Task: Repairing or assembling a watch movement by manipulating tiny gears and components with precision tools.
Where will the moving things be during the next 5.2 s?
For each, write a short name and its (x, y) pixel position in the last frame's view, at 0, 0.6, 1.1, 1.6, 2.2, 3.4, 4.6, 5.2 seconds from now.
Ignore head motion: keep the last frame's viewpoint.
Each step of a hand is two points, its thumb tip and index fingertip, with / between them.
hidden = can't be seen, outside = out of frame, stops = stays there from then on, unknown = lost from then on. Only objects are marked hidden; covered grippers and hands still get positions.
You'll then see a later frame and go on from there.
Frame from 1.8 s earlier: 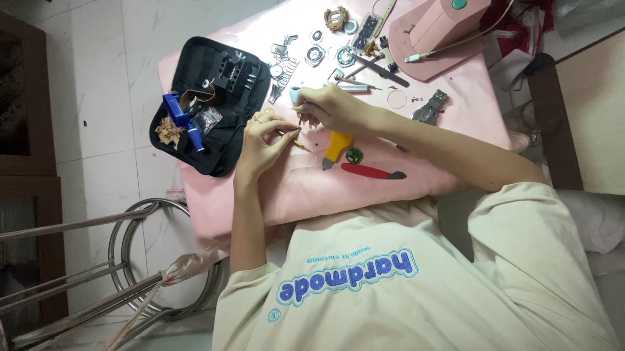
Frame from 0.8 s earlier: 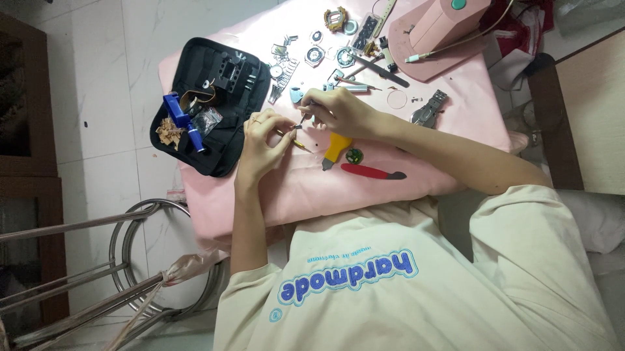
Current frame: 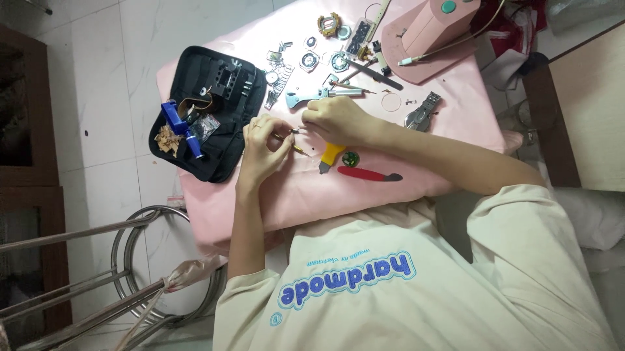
small metal watch movement: (294, 132) (268, 108) (249, 42) (277, 31) (275, 45) (282, 36) (271, 46) (273, 46)
dark precision tweezers: (306, 129) (292, 103) (278, 43) (314, 35) (320, 48) (318, 40) (303, 48) (305, 47)
left hand: (294, 138)/(290, 130) (266, 105)/(263, 105) (235, 39)/(230, 43) (289, 55)/(261, 17) (293, 54)/(257, 29) (298, 56)/(265, 24) (254, 39)/(250, 31) (256, 37)/(258, 44)
right hand: (302, 124)/(308, 122) (284, 107)/(283, 107) (284, 50)/(283, 40) (318, 44)/(320, 28) (318, 57)/(318, 38) (320, 46)/(322, 32) (308, 57)/(312, 38) (313, 54)/(312, 39)

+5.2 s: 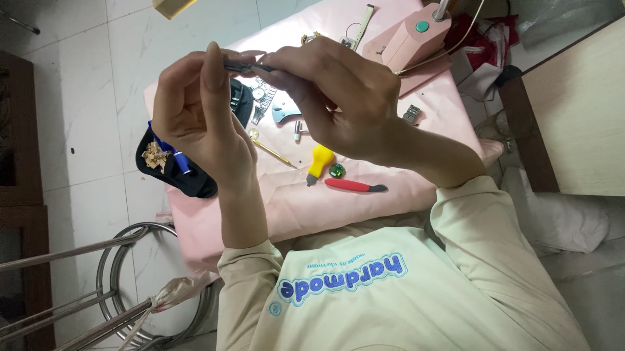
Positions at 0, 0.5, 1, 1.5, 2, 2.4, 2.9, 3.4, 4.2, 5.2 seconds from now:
small metal watch movement: (236, 66) (230, 84) (230, 89) (227, 91) (225, 91) (225, 84) (227, 79) (220, 82) (242, 88) (242, 89)
dark precision tweezers: (265, 67) (255, 82) (258, 93) (253, 91) (250, 86) (248, 82) (265, 82) (250, 84) (257, 96) (264, 91)
left hand: (218, 59)/(222, 65) (208, 68)/(242, 96) (197, 78)/(238, 95) (199, 83)/(237, 97) (197, 71)/(240, 98) (190, 65)/(238, 82) (195, 66)/(235, 74) (187, 67)/(227, 81) (223, 62)/(234, 87) (226, 59)/(238, 89)
right hand: (273, 74)/(271, 60) (267, 86)/(259, 71) (264, 94)/(259, 88) (256, 88)/(258, 93) (257, 89)/(257, 83) (256, 90)/(255, 78) (245, 91)/(250, 75) (253, 86)/(248, 73) (279, 90)/(257, 85) (276, 87)/(266, 84)

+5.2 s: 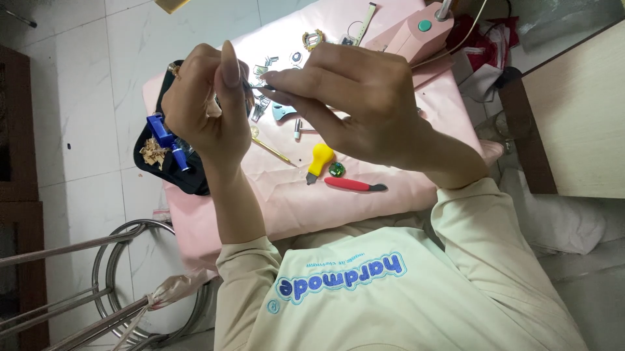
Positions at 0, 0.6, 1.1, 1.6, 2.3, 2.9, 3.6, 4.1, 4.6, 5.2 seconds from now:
small metal watch movement: (245, 86) (243, 83) (235, 68) (240, 68) (246, 72) (255, 77) (247, 72) (243, 57) (235, 47) (224, 43)
dark precision tweezers: (268, 88) (264, 86) (253, 80) (264, 77) (269, 77) (274, 80) (267, 75) (263, 61) (257, 55) (249, 54)
left hand: (229, 55)/(241, 86) (228, 51)/(247, 89) (216, 44)/(241, 83) (227, 44)/(244, 88) (218, 63)/(244, 66) (237, 62)/(253, 77) (227, 54)/(241, 74) (225, 46)/(246, 55) (214, 50)/(237, 45) (207, 43)/(223, 40)
right hand: (280, 84)/(270, 80) (267, 89)/(266, 81) (279, 78)/(264, 72) (282, 77)/(272, 69) (289, 69)/(272, 65) (286, 70)/(271, 72) (274, 71)/(264, 64) (260, 67)/(256, 58) (263, 60)/(255, 47) (256, 58)/(245, 46)

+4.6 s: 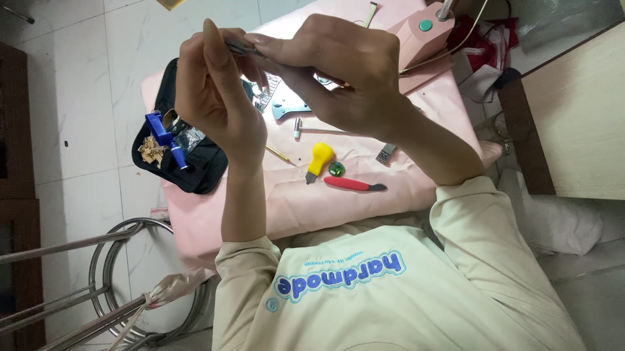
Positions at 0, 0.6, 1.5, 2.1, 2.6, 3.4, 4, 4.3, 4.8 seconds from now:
small metal watch movement: (236, 45) (226, 41) (236, 48) (246, 60) (242, 67) (237, 66) (236, 71) (232, 75) (240, 85)
dark precision tweezers: (259, 53) (250, 51) (257, 54) (264, 63) (263, 70) (265, 69) (268, 74) (271, 79) (274, 89)
left hand: (215, 47)/(239, 42) (208, 40)/(225, 38) (217, 38)/(232, 50) (236, 46)/(244, 60) (226, 52)/(238, 74) (213, 57)/(240, 69) (212, 49)/(242, 68) (207, 64)/(240, 78) (218, 71)/(248, 84)
right hand: (265, 58)/(258, 45) (258, 55)/(247, 44) (265, 55)/(251, 44) (268, 61)/(262, 60) (263, 70)/(257, 70) (260, 75)/(267, 71) (260, 78)/(257, 70) (257, 83)/(259, 77) (261, 90)/(266, 89)

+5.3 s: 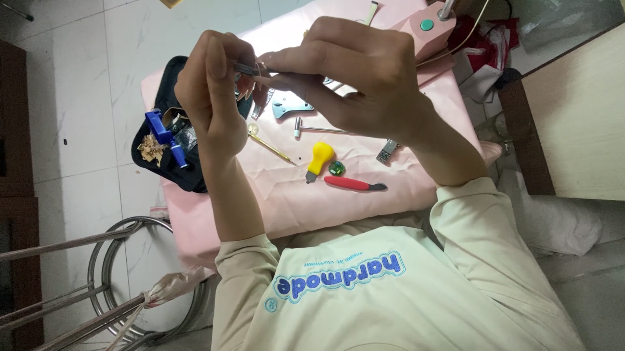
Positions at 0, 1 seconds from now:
left hand: (217, 53)/(251, 69) (229, 50)/(239, 69)

